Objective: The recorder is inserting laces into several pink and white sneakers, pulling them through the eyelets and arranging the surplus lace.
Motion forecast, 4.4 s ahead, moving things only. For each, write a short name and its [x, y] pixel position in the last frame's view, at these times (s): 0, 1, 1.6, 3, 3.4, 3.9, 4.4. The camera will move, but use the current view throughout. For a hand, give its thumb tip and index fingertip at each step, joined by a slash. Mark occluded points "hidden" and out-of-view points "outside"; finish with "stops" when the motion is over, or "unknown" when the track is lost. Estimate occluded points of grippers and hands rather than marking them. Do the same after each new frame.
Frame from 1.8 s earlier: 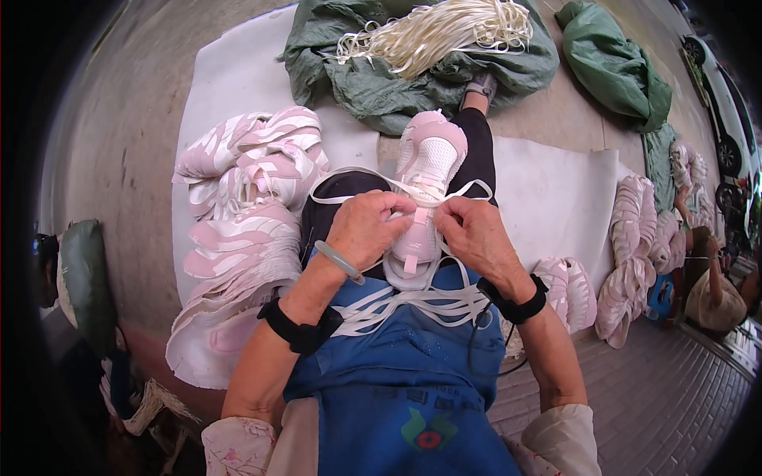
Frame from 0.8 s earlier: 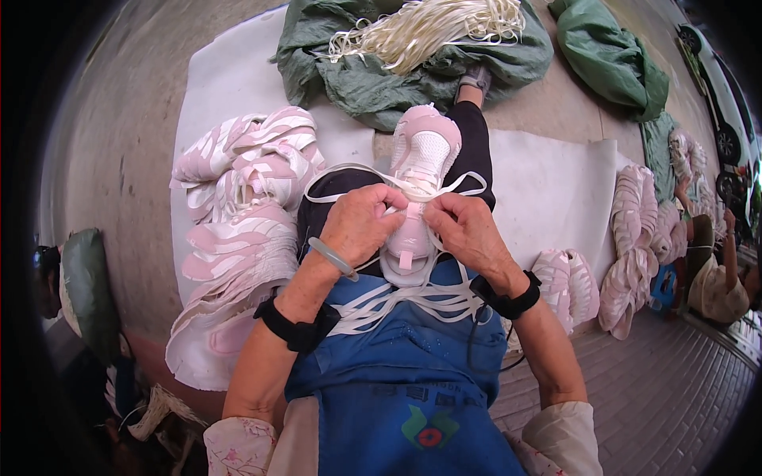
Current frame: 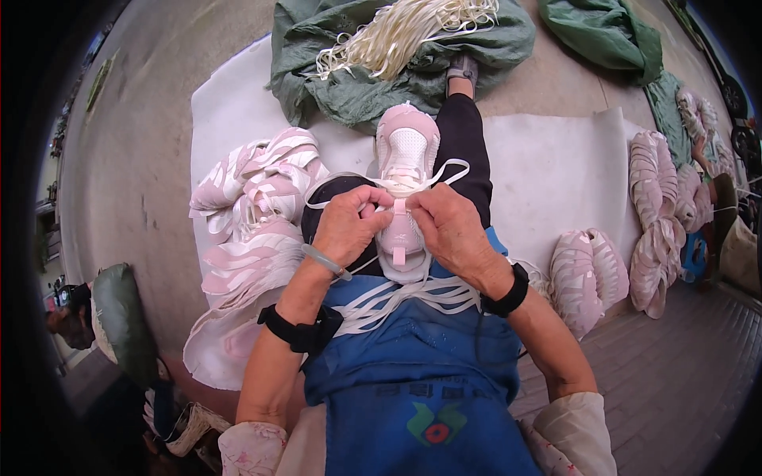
pink and white sneaker: [404, 190] [398, 183] [407, 186] [391, 192] [367, 192] [343, 194] [394, 196]
white shoelace: [404, 187] [394, 185] [401, 196] [392, 194] [368, 198] [345, 199] [393, 201]
left hand: [390, 218]/[388, 206] [363, 201]/[366, 202] [382, 215]/[376, 222] [358, 247]/[355, 256] [320, 227]/[329, 254] [163, 254]/[173, 257] [356, 185]/[356, 177]
right hand: [419, 209]/[416, 204] [390, 221]/[386, 206] [343, 301]/[334, 292] [449, 225]/[442, 236] [716, 343]/[686, 359] [731, 240]/[727, 235] [578, 219]/[561, 227]

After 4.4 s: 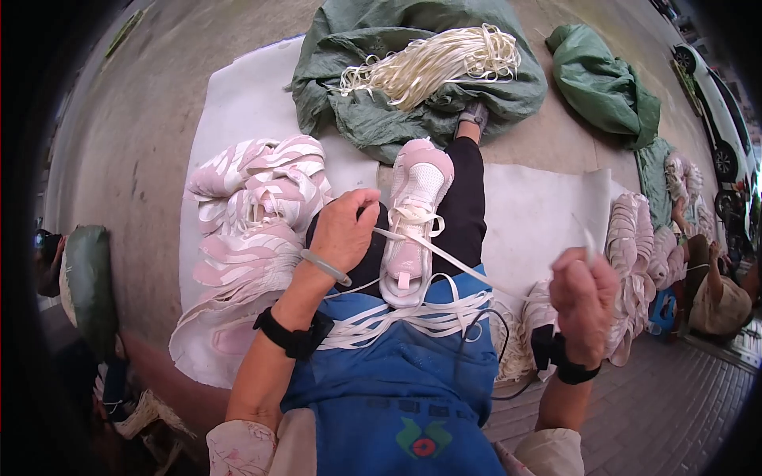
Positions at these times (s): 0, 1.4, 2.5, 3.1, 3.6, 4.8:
left hand: [372, 205]/[372, 197] [397, 249]/[414, 233] [267, 193]/[291, 186] [379, 242]/[392, 230] [397, 243]/[393, 238] [395, 235]/[390, 232]
right hand: [571, 263]/[555, 268] [421, 265]/[420, 263] [428, 279]/[418, 277] [423, 269]/[423, 256] [423, 244]/[426, 239] [421, 243]/[423, 235]

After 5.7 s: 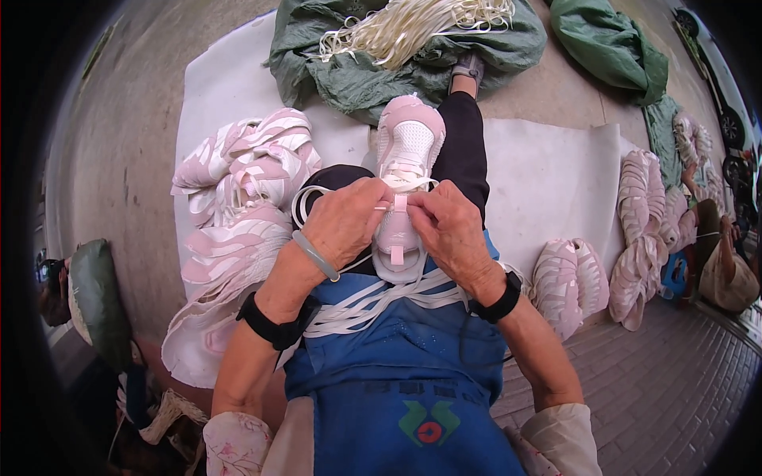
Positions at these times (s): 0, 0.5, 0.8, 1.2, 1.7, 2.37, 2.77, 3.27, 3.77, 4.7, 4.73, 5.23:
left hand: [385, 208]/[383, 202] [384, 209]/[386, 200] [386, 208]/[385, 199] [383, 211]/[382, 202] [388, 208]/[388, 199] [384, 206]/[370, 196] [369, 237]/[352, 237] [375, 225]/[363, 197] [371, 208]/[365, 203] [288, 220]/[288, 216] [291, 219]/[290, 215] [390, 206]/[387, 199]
right hand: [415, 212]/[415, 205] [415, 209]/[416, 203] [414, 212]/[414, 202] [415, 211]/[414, 202] [415, 213]/[416, 203] [425, 210]/[427, 206] [423, 198]/[421, 207] [649, 245]/[647, 253] [482, 217]/[481, 202] [476, 241]/[479, 241] [475, 243]/[478, 243] [425, 223]/[431, 213]

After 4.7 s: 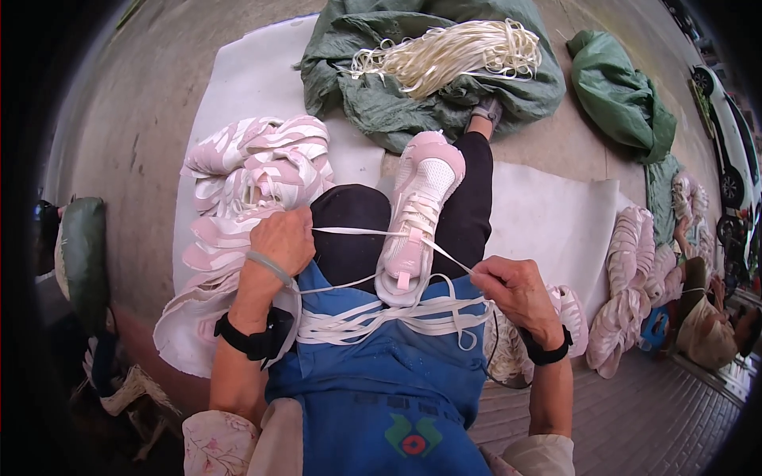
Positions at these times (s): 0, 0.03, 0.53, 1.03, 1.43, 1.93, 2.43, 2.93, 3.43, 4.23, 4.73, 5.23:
white shoelace: [417, 224] [416, 224] [418, 219] [417, 209] [417, 203] [415, 220] stops
left hand: [299, 227]/[299, 223] [303, 226]/[302, 222] [401, 232]/[399, 225] [395, 231]/[386, 230] [397, 243]/[389, 235] [400, 238]/[391, 227] [406, 230]/[405, 220] [407, 228]/[404, 218] [404, 228]/[403, 216] [404, 229]/[399, 220] [401, 231]/[395, 222] [403, 228]/[416, 214]
right hand: [474, 276]/[477, 277] [473, 278]/[476, 279] [431, 253]/[438, 245] [409, 236]/[416, 232] [411, 229]/[420, 229] [421, 246]/[429, 248] [434, 236]/[431, 229] [421, 245]/[427, 250] [434, 229]/[436, 224] [424, 241]/[429, 239] [421, 247]/[425, 251] [425, 245]/[417, 234]

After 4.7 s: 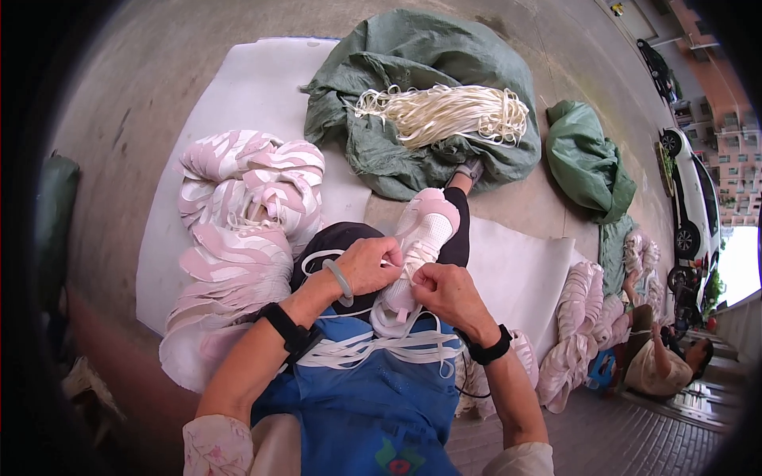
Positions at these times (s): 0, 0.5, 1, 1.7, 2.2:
left hand: [397, 271]/[392, 262] [401, 269]/[413, 258] [413, 266]/[409, 269] [403, 271]/[392, 270] [404, 274]/[395, 268]
right hand: [417, 287]/[418, 291] [421, 286]/[418, 276] [423, 279]/[416, 267] [432, 293]/[435, 282] [491, 329]/[492, 329]

